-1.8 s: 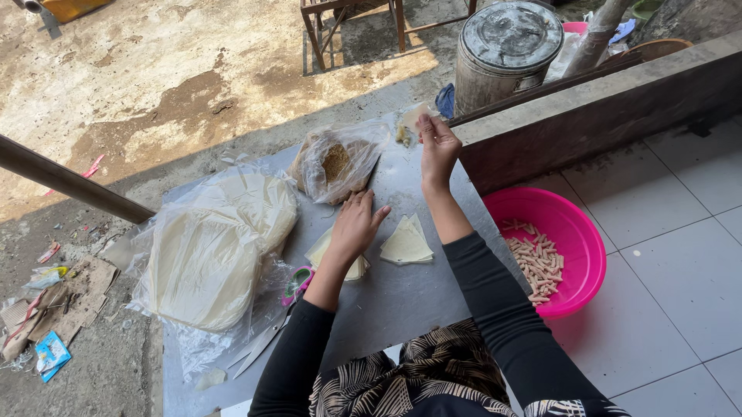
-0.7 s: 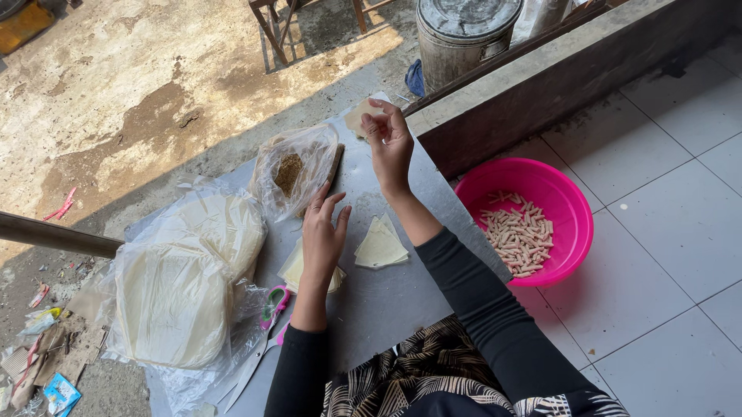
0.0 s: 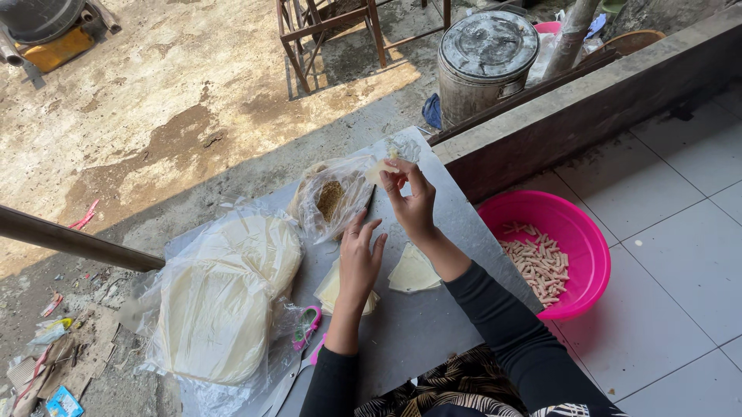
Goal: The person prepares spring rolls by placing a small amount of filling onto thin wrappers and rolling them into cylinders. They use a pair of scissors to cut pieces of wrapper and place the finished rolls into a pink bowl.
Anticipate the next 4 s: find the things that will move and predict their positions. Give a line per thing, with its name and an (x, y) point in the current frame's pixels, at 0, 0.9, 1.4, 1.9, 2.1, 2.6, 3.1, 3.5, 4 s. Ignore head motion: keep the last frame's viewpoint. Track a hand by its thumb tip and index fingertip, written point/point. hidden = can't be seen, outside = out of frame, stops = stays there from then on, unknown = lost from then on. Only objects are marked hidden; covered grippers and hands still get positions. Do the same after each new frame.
small torn wrapper scrap: (378, 173) (370, 192) (356, 202) (349, 206) (349, 206) (352, 191) (340, 201) (351, 195) (347, 202)
left hand: (385, 235)/(378, 221) (406, 251)/(405, 244) (407, 255)/(408, 248) (411, 261)/(413, 255) stops
right hand: (383, 175)/(389, 165) (374, 192)/(378, 185) (364, 204)/(368, 198) (358, 206)/(361, 200) (358, 205)/(362, 200) (362, 196)/(369, 190) (353, 205)/(358, 197) (363, 196)/(368, 190) (358, 200)/(361, 194)

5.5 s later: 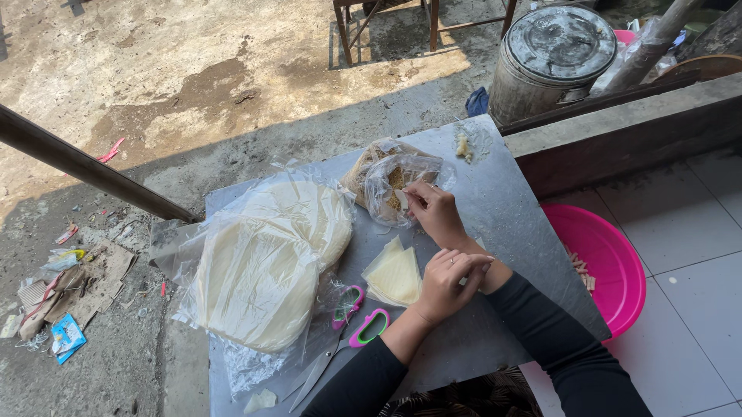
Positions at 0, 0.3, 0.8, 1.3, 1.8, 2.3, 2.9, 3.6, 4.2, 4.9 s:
small torn wrapper scrap: (401, 198) (401, 205) (405, 201) (414, 201) (476, 269) (467, 291) (503, 285) (512, 286) stops
triangular spring roll wrapper: (475, 277) (475, 277) (475, 277) (475, 277) (475, 277) (475, 277) (467, 276) (466, 273) (465, 275) (460, 271)
left hand: (484, 266)/(489, 261) (482, 266)/(487, 260) (485, 271)/(490, 265) (459, 283)/(449, 285) (444, 284)/(426, 271) (447, 284)/(435, 280) (452, 294)/(448, 281) (445, 289)/(447, 284) stops
right hand: (406, 196)/(407, 191) (404, 202)/(405, 199) (413, 194)/(415, 191) (426, 196)/(427, 193) (489, 260)/(489, 256) (476, 283)/(470, 270) (515, 277)/(518, 261) (482, 297)/(482, 292) (472, 295)/(483, 270) (460, 294)/(461, 284)

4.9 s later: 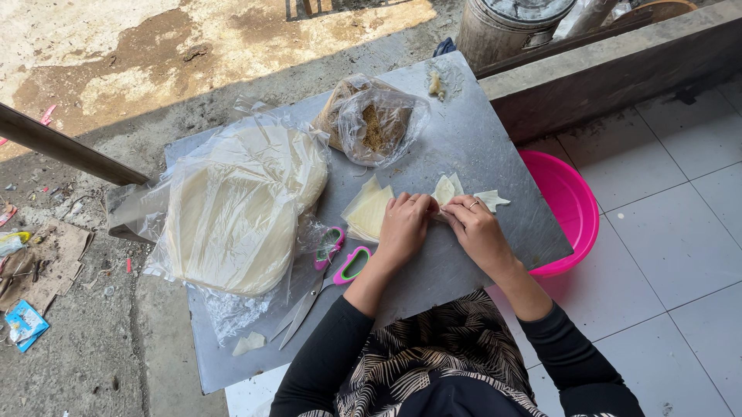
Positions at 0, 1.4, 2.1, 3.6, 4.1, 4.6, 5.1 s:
triangular spring roll wrapper: (443, 199) (444, 196) (440, 195) (590, 190) hidden hidden hidden
left hand: (430, 214)/(433, 210) (435, 198)/(425, 194) (437, 195)/(430, 195) (453, 197)/(435, 179) (446, 198)/(436, 179) stops
right hand: (445, 217)/(446, 207) (443, 197)/(449, 192) (447, 194)/(449, 191) (611, 179)/(618, 167) (478, 92)/(469, 82) (466, 92)/(445, 91) (478, 92)/(455, 83)

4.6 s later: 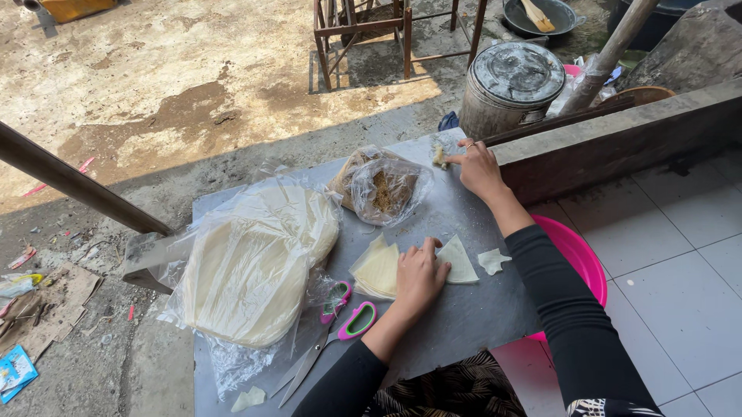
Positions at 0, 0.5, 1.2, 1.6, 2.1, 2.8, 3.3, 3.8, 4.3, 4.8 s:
right hand: (467, 163)/(447, 161) (478, 163)/(457, 154) (471, 160)/(448, 151) (466, 161)/(445, 154) (457, 152)/(440, 145) (488, 238)/(461, 233) (470, 261)/(461, 253) (470, 260)/(451, 241) (480, 255)/(457, 239) (476, 267)/(455, 248)

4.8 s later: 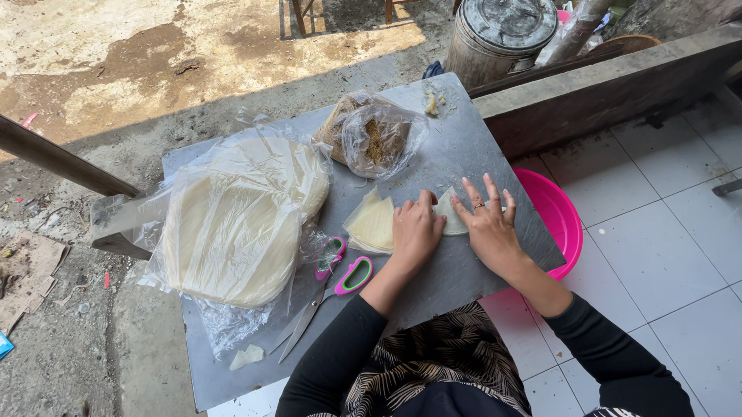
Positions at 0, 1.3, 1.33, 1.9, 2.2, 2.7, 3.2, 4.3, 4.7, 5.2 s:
small torn wrapper scrap: hidden (483, 220) (484, 219) (489, 223) (434, 155) (378, 145) (378, 135) (457, 218) (460, 219) (490, 209)
left hand: (443, 218)/(433, 202) (446, 218)/(436, 204) (445, 218)/(436, 204) (446, 216)/(436, 202) (448, 215)/(437, 202) (448, 217)/(440, 204) (447, 216)/(438, 202) (432, 209)/(425, 194) (434, 208)/(426, 192) (440, 240)/(439, 211)
right hand: (473, 217)/(452, 200) (487, 221)/(497, 207) (487, 222)/(496, 205) (494, 224)/(495, 213) (445, 155)/(447, 150) (382, 140)/(382, 137) (387, 137)/(387, 135) (466, 215)/(465, 211) (473, 216)/(476, 210) (468, 228)/(481, 221)

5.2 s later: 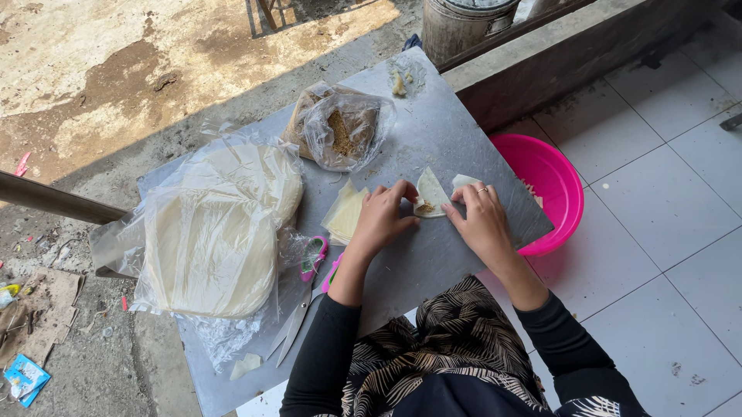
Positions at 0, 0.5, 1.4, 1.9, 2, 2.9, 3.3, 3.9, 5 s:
triangular spring roll wrapper: (430, 195) (426, 195) (424, 190) (423, 187) (424, 188) (429, 179) (431, 166) (434, 157) hidden
left hand: (418, 224)/(412, 195) (414, 210)/(418, 208) (416, 198)/(411, 195) (419, 193)/(411, 193) (418, 194)/(410, 192) (420, 179)/(411, 171) (408, 197)/(417, 171) (380, 171)/(381, 143) (342, 210)/(339, 209)
right hand: (445, 207)/(457, 198) (431, 202)/(431, 199) (426, 197)/(429, 192) (425, 193)/(431, 191) (426, 194)/(432, 189) (429, 187)/(431, 182) (439, 195)/(430, 168) (428, 172)/(426, 141) (553, 188)/(554, 175)

